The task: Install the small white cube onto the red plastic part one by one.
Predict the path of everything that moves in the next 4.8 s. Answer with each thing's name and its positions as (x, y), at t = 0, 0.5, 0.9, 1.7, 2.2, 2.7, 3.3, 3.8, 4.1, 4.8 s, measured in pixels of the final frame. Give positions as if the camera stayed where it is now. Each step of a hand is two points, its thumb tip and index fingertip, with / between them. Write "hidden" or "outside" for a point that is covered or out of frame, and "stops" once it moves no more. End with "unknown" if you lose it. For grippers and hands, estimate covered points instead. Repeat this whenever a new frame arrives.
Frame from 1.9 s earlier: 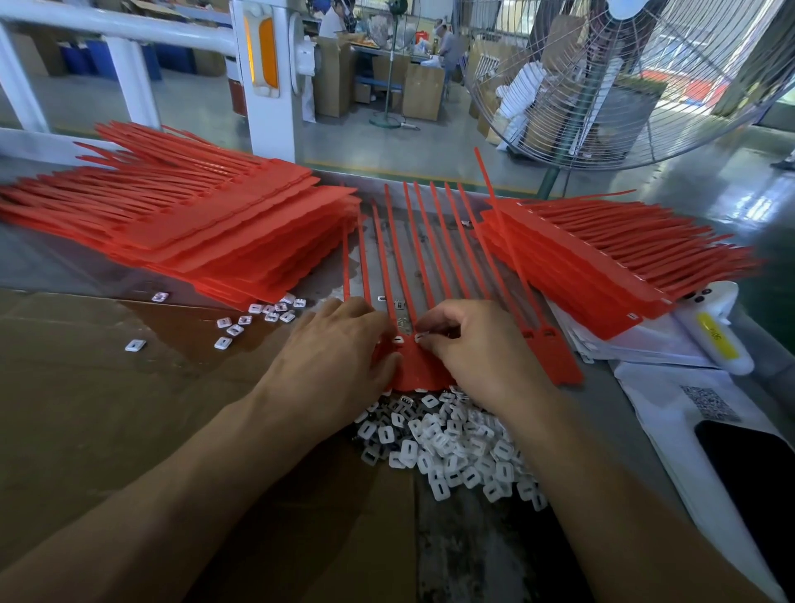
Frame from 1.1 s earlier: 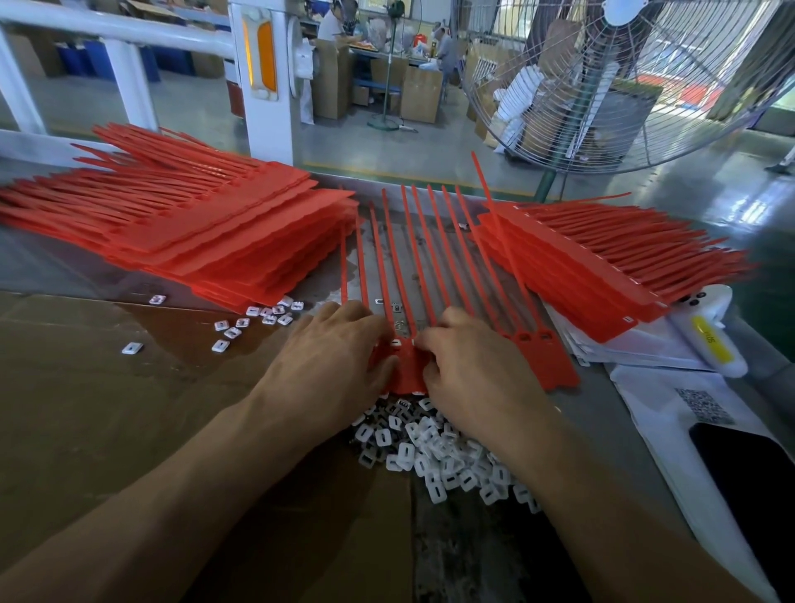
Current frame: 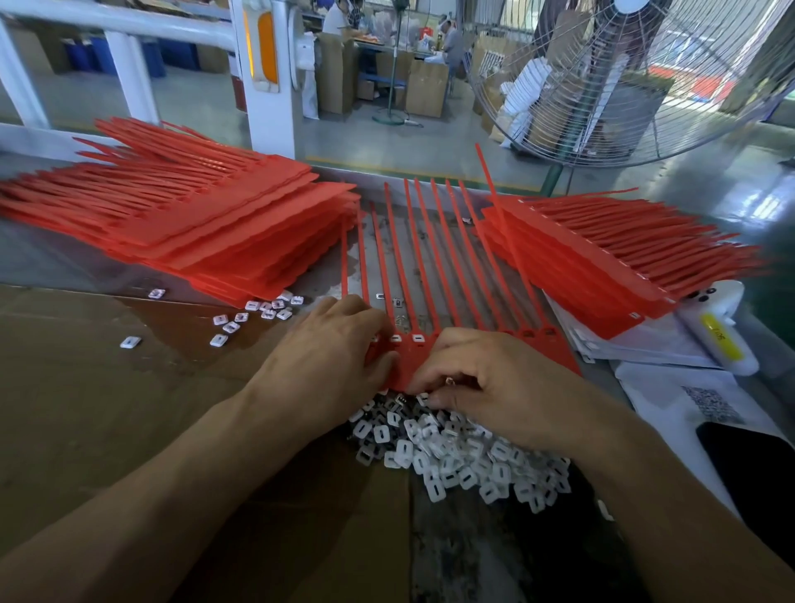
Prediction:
small white cube: (422, 397) (420, 393) (449, 337) (447, 332) (443, 334) (444, 337) (440, 336) (440, 336) hidden hidden
right hand: (424, 399)/(402, 390) (420, 390)/(414, 389) (450, 339)/(451, 338) (449, 331)/(437, 317) (442, 332)/(431, 318) (448, 333)/(434, 319) (442, 326)/(444, 328) (445, 337)/(439, 335) (453, 342)/(441, 341) (455, 343)/(429, 329)

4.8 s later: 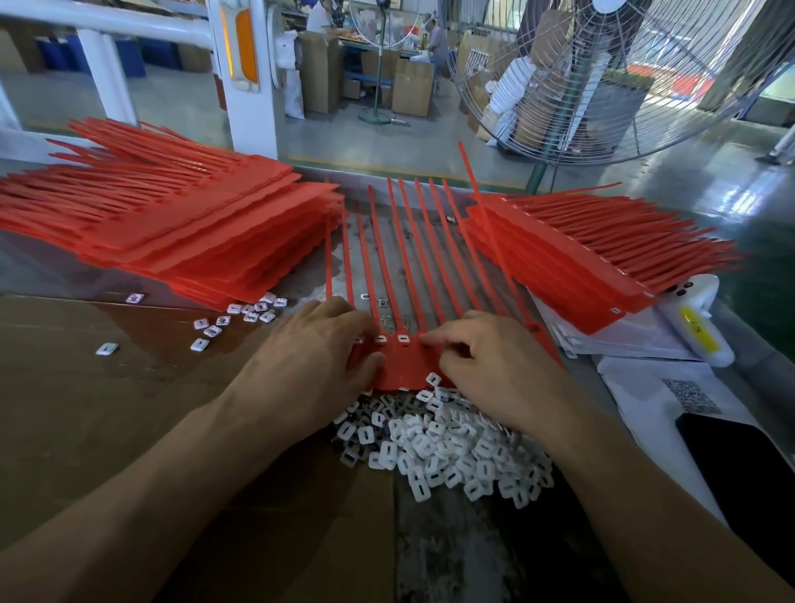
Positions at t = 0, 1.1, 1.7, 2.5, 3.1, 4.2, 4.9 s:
right hand: (439, 343)/(413, 328) (454, 335)/(455, 333) (459, 326)/(452, 319) (455, 332)/(438, 319) (473, 328)/(450, 321) (454, 344)/(440, 333) (443, 400)/(449, 394)

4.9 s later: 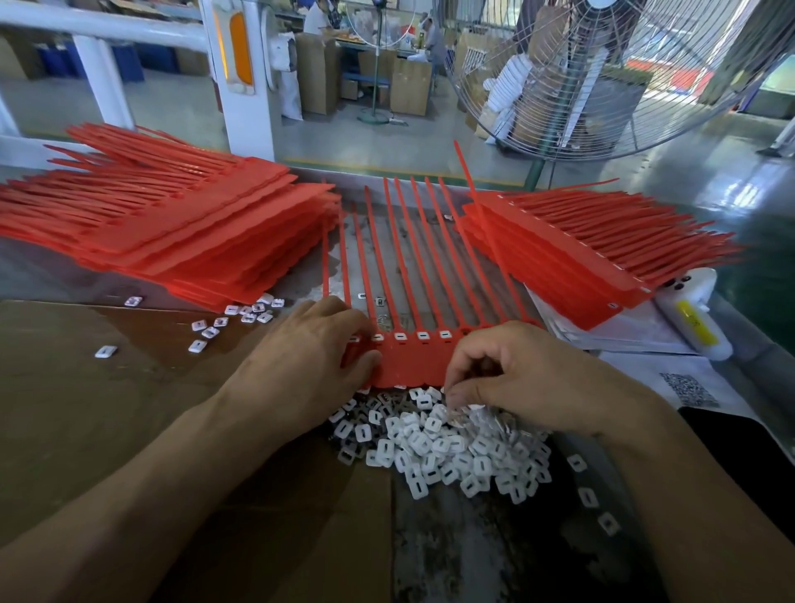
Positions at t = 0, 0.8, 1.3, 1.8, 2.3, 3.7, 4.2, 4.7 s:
small white cube: (450, 405) (468, 322) (472, 321) (472, 321) (477, 316) (466, 333) stops
right hand: (439, 398)/(445, 392) (471, 318)/(461, 319) (478, 322)/(460, 307) (469, 324)/(466, 310) (478, 317)/(471, 301) (469, 325)/(457, 318) (478, 323)/(466, 318) (473, 333)/(460, 325)

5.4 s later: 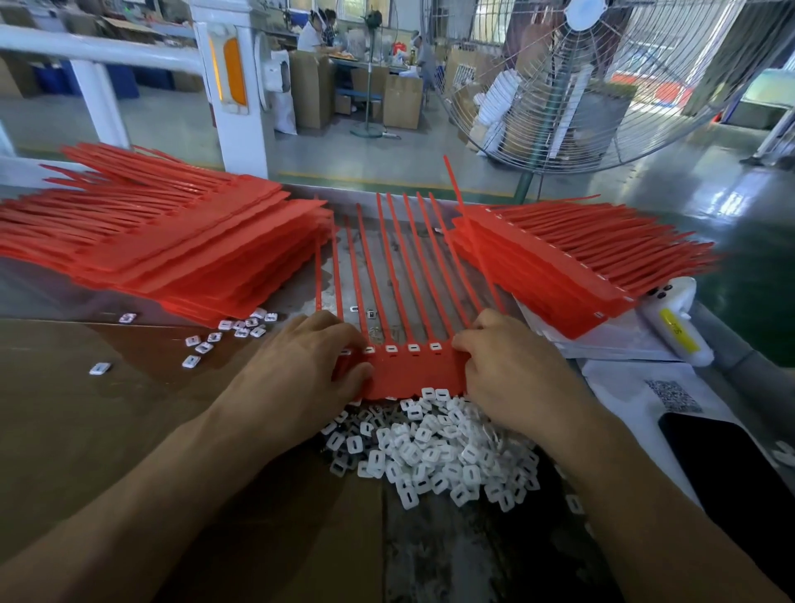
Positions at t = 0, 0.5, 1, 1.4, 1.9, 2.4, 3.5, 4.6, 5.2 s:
small white cube: hidden hidden hidden (422, 394) (434, 361) (491, 330) (470, 338) (469, 340) hidden
right hand: (475, 350)/(457, 350) (488, 341)/(450, 333) (453, 348)/(439, 339) (416, 396)/(412, 385) (431, 360)/(431, 360) (497, 319)/(485, 320) (473, 327)/(464, 326) (471, 327)/(469, 332) (480, 345)/(462, 345)

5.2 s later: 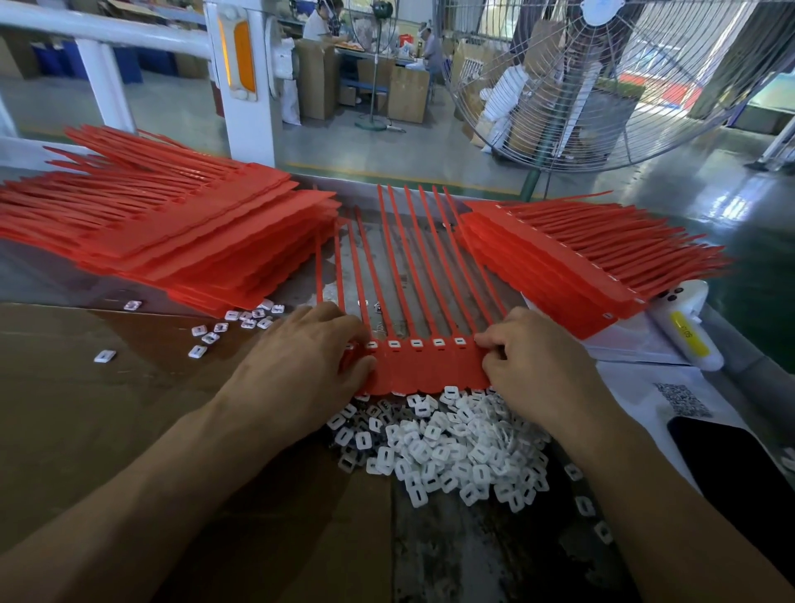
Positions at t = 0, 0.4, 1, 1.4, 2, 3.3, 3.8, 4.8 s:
small white cube: hidden hidden hidden (444, 398) hidden (502, 337) stops
right hand: (489, 344)/(471, 343) (489, 337)/(481, 349) (493, 337)/(480, 342) (437, 397)/(448, 387) (448, 371)/(457, 369) (502, 321)/(502, 337) (510, 332)/(497, 333) (471, 357)/(470, 360)

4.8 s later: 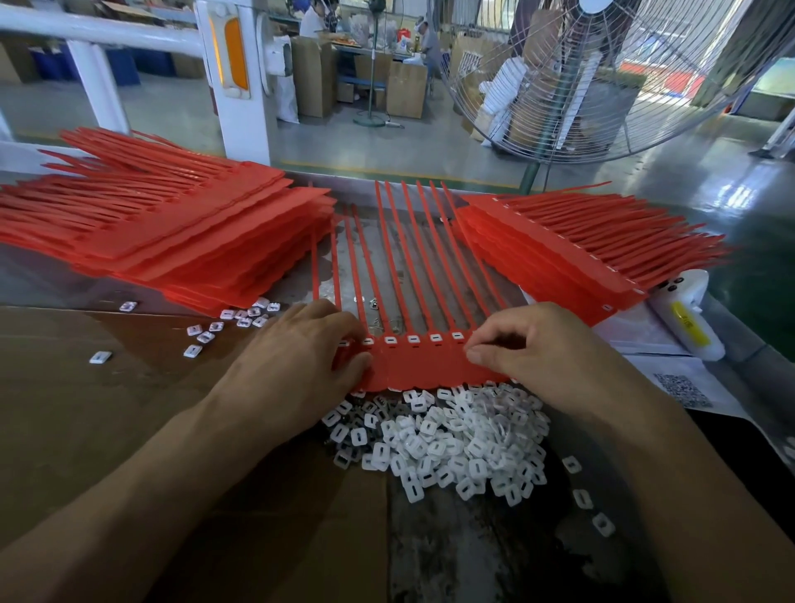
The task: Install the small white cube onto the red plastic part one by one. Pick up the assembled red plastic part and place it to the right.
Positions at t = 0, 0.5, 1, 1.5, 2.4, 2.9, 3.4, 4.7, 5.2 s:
red plastic seal-tie strip: (426, 353) (425, 353) (423, 355) (424, 353) (426, 353) (425, 352) (426, 352) (447, 356) (471, 355)
small white cube: (390, 339) (390, 339) (390, 339) (390, 339) (390, 339) (390, 339) (390, 339) (408, 345) (437, 340)
small white cube: (414, 338) (414, 338) (414, 338) (414, 338) (414, 338) (414, 338) (414, 338) (431, 342) (459, 341)
small white cube: (436, 337) (436, 337) (436, 337) (436, 337) (436, 337) (436, 337) (436, 337) (454, 337) (481, 338)
small white cube: (457, 336) (457, 336) (457, 336) (457, 336) (457, 336) (457, 336) (457, 336) (477, 327) (501, 328)
small white cube: (477, 334) (477, 334) (477, 334) (477, 334) (477, 334) (477, 334) (477, 334) (500, 318) (525, 318)
small white cube: (497, 332) (497, 332) (497, 332) (497, 332) (497, 332) (497, 332) (497, 332) (523, 308) (550, 308)
small white cube: hidden (457, 405) (469, 326) (485, 309) (517, 329) (517, 331) hidden (548, 295) (579, 296)
left hand: (375, 353)/(370, 327) (375, 353)/(370, 327) (374, 355)/(371, 328) (375, 353)/(371, 327) (376, 352)/(372, 326) (375, 353)/(372, 327) (374, 354)/(372, 330) (368, 338)/(339, 318) (378, 330)/(384, 305)
right hand: (465, 352)/(464, 355) (451, 410)/(457, 400) (472, 327)/(465, 325) (484, 316)/(477, 300) (519, 327)/(510, 315) (531, 326)/(513, 321) (540, 339)/(513, 339) (520, 318)/(512, 302) (547, 316)/(536, 303)

